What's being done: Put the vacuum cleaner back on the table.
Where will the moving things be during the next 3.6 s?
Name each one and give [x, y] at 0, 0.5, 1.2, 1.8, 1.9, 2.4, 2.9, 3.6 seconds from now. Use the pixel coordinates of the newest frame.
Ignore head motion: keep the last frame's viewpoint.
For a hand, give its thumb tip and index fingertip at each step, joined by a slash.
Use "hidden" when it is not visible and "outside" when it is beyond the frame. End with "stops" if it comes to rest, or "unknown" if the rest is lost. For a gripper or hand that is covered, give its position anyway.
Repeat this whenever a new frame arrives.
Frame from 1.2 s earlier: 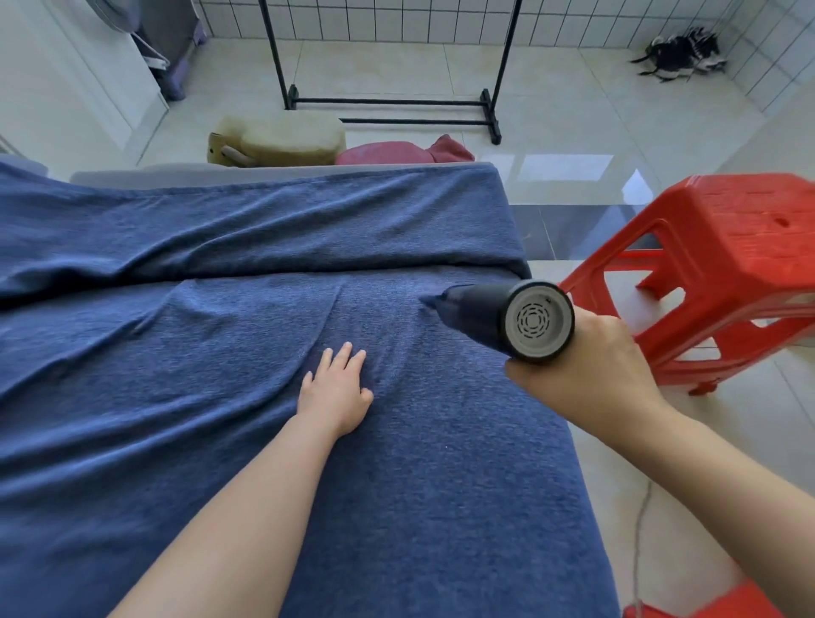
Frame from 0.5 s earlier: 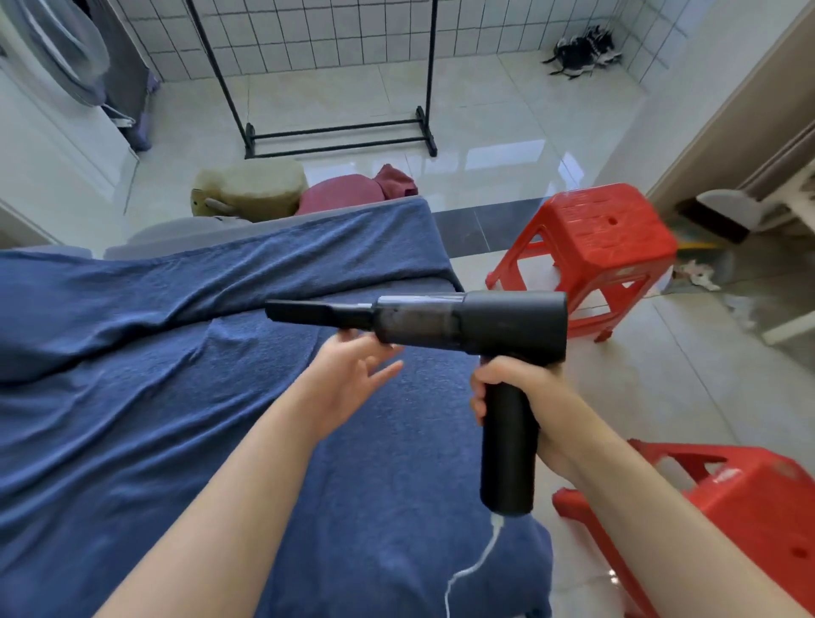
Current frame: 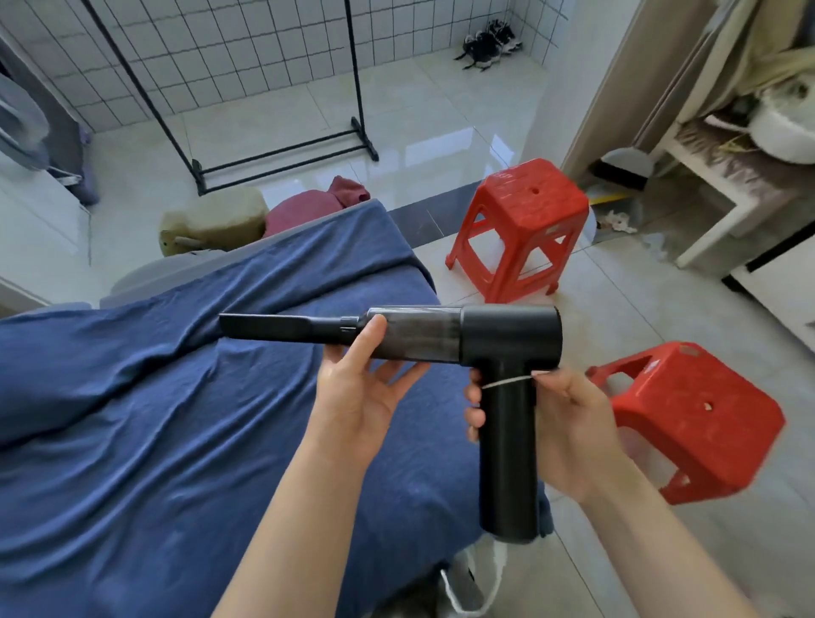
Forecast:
black handheld vacuum cleaner: [469, 338] [528, 442] outside outside outside outside outside outside
left hand: [388, 322]/[379, 313] [414, 409]/[410, 367] outside outside outside outside outside outside
right hand: [517, 370]/[462, 373] [576, 530]/[498, 483] outside outside outside outside outside outside

